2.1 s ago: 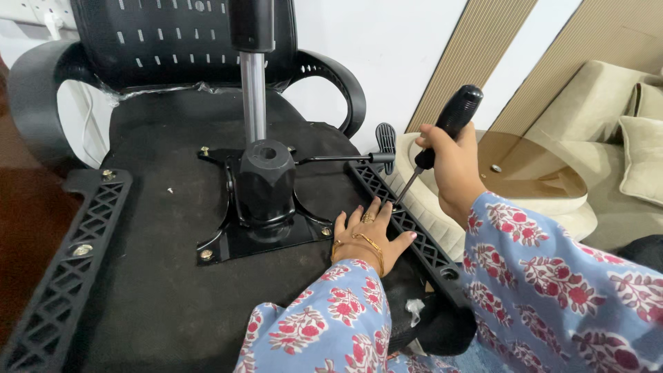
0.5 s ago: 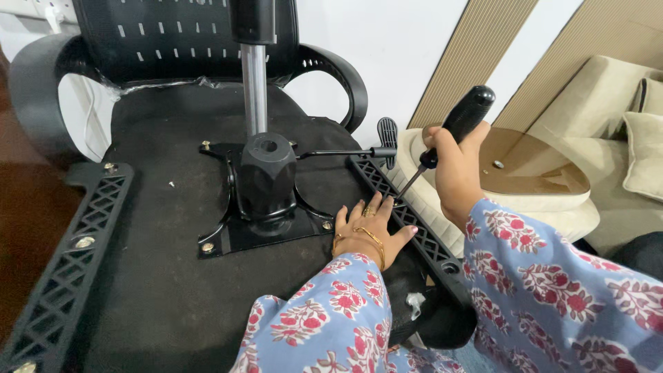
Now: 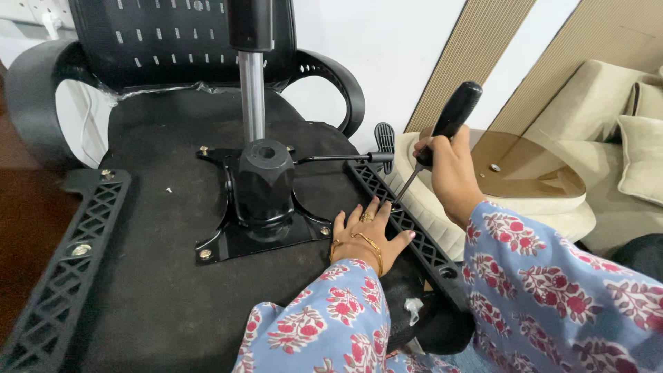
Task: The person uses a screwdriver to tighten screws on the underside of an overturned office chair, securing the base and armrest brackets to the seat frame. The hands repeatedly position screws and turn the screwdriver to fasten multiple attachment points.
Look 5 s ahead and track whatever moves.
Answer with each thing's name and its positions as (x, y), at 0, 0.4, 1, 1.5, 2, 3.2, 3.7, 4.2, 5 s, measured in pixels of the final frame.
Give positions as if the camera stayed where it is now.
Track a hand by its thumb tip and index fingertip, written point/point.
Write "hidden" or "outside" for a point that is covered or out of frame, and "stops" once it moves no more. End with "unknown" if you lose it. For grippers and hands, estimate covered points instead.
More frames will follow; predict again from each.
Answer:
black-handled screwdriver: (439, 135) (432, 137) (436, 137) (433, 134) (446, 146) (442, 145) (469, 155) (404, 182) (342, 225)
left hand: (411, 234)/(386, 203) (411, 232)/(385, 202) (411, 232)/(385, 202) (411, 233)/(384, 202) (410, 232)/(384, 202) (412, 234)/(386, 204) (411, 234)/(376, 200) (334, 243)/(330, 228) (227, 248)/(211, 251)
right hand: (430, 135)/(433, 128) (402, 146)/(414, 154) (410, 146)/(426, 140) (415, 137)/(417, 133) (415, 143)/(441, 131) (434, 125)/(437, 123) (470, 131)/(486, 139) (420, 146)/(413, 159) (335, 196)/(337, 211)

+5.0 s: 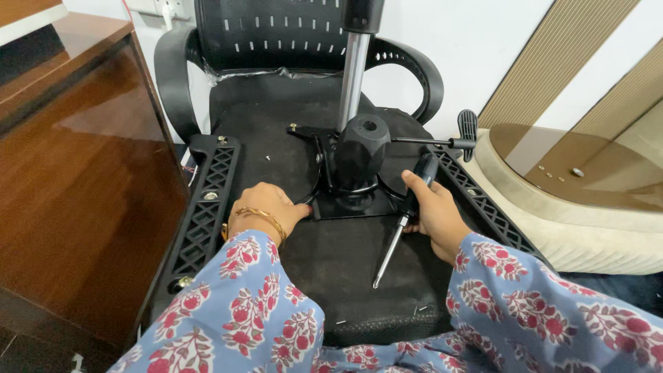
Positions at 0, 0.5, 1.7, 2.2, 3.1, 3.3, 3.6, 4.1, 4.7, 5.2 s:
left hand: (306, 211)/(291, 213) (286, 206)/(291, 205) (282, 210)/(291, 214) (288, 213)/(297, 212) (289, 219)/(298, 206) stops
right hand: (408, 175)/(407, 190) (403, 176)/(406, 192) (404, 177)/(406, 192) (403, 176)/(405, 191) (409, 173)/(412, 188) (420, 172)/(423, 189) (424, 171)/(420, 183) (415, 175)/(413, 192) stops

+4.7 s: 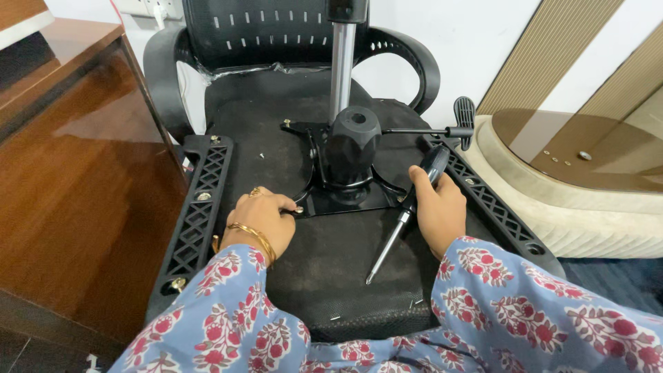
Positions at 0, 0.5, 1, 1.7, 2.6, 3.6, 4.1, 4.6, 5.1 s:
black-handled screwdriver: (413, 198) (413, 199) (412, 198) (413, 199) (356, 142) (331, 121) (329, 123) (325, 120) (334, 129)
left hand: (284, 215)/(293, 211) (282, 218)/(296, 209) (303, 216)/(296, 210) (293, 210)/(293, 211) (281, 212)/(286, 202) (305, 189)/(302, 183) (303, 194)/(299, 186) (301, 192)/(295, 182) (304, 197)/(301, 188)
right hand: (416, 168)/(418, 187) (413, 170)/(416, 189) (413, 170)/(417, 189) (414, 172)/(415, 191) (343, 136)/(362, 121) (326, 120)/(344, 69) (343, 119)/(350, 66) (328, 120)/(321, 70) (344, 108)/(338, 61)

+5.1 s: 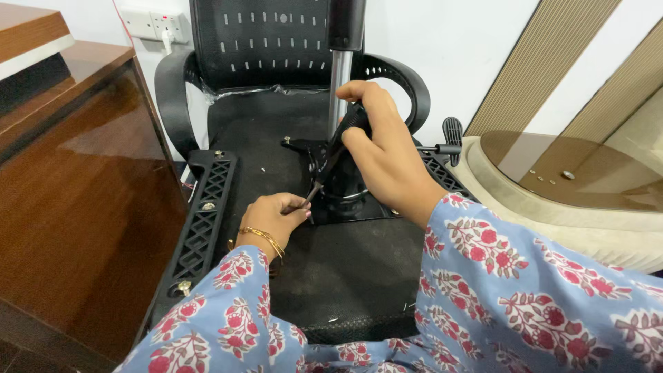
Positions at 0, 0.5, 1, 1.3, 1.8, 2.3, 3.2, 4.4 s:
black-handled screwdriver: (338, 148) (333, 145) (332, 145) (340, 147) (334, 144) (348, 147) (355, 156) (449, 153)
right hand: (347, 130)/(342, 90) (333, 140)/(336, 91) (326, 127)/(338, 92) (327, 137)/(359, 104) (319, 139)/(350, 99) (333, 141)/(366, 109) (340, 152)/(358, 148) (466, 124)/(495, 116)

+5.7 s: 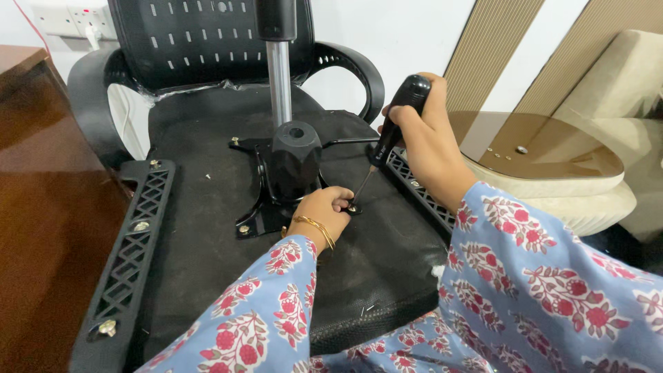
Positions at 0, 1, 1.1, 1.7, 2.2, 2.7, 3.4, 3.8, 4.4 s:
black-handled screwdriver: (392, 133) (385, 134) (391, 135) (383, 127) (393, 132) (345, 132) (275, 149) (270, 147) (265, 149)
left hand: (345, 217)/(350, 196) (350, 219)/(352, 197) (351, 218)/(352, 197) (352, 218)/(353, 197) (351, 220)/(351, 197) (297, 206)/(301, 192) (241, 229)/(241, 213) (249, 232)/(246, 215) (254, 221)/(250, 216)
right hand: (395, 109)/(409, 80) (371, 112)/(410, 92) (369, 109)/(414, 93) (378, 109)/(398, 82) (389, 105)/(414, 93) (345, 110)/(363, 99) (264, 128)/(291, 110) (258, 129)/(286, 108) (248, 125)/(277, 101)

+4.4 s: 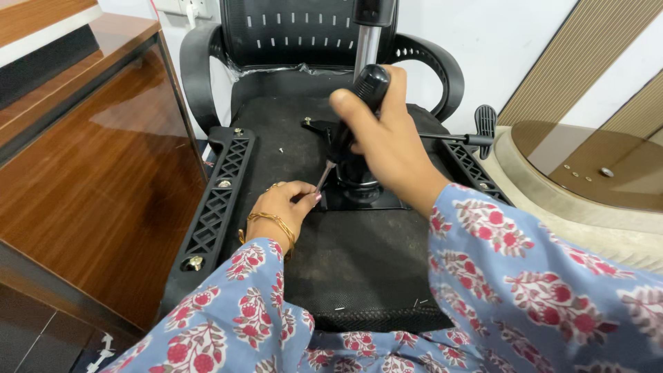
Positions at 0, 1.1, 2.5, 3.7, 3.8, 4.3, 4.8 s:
left hand: (316, 196)/(311, 191) (311, 197)/(308, 191) (302, 208)/(308, 188) (302, 209)/(310, 190) (302, 208)/(309, 189) (308, 206)/(310, 191) (310, 201)/(308, 194)
right hand: (339, 99)/(368, 78) (352, 92)/(360, 55) (342, 114)/(373, 79) (351, 109)/(363, 93) (350, 110)/(371, 98) (359, 110)/(380, 86) (368, 116)/(383, 68)

